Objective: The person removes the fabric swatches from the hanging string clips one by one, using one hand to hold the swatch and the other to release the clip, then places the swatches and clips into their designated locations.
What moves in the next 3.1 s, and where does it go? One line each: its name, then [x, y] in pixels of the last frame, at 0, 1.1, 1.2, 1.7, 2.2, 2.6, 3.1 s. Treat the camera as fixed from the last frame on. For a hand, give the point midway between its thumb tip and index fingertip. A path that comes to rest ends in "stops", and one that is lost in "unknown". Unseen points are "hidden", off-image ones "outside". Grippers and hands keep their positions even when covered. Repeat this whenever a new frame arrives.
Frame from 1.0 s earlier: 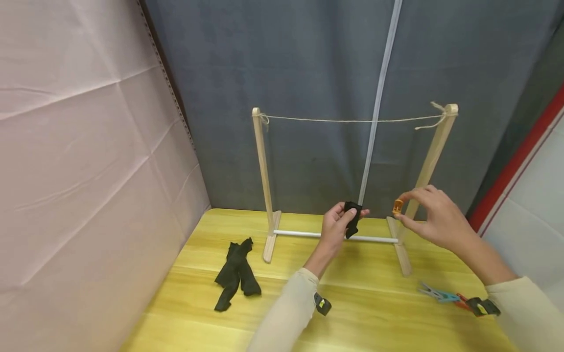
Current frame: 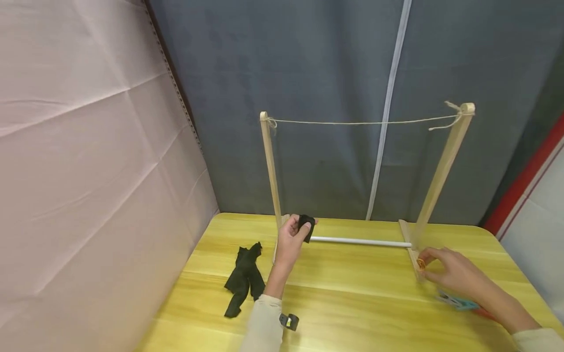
black fabric swatch: [307, 226] [250, 249] [247, 257] [241, 271] stops
orange clothespin: [421, 263] [420, 276] [423, 277] [431, 285] [438, 291] stops
left hand: [310, 226] [247, 254] [243, 259] [227, 286] [222, 289] [218, 286] [222, 270]
right hand: [420, 271] [418, 283] [421, 286] [428, 296] [434, 301] stops

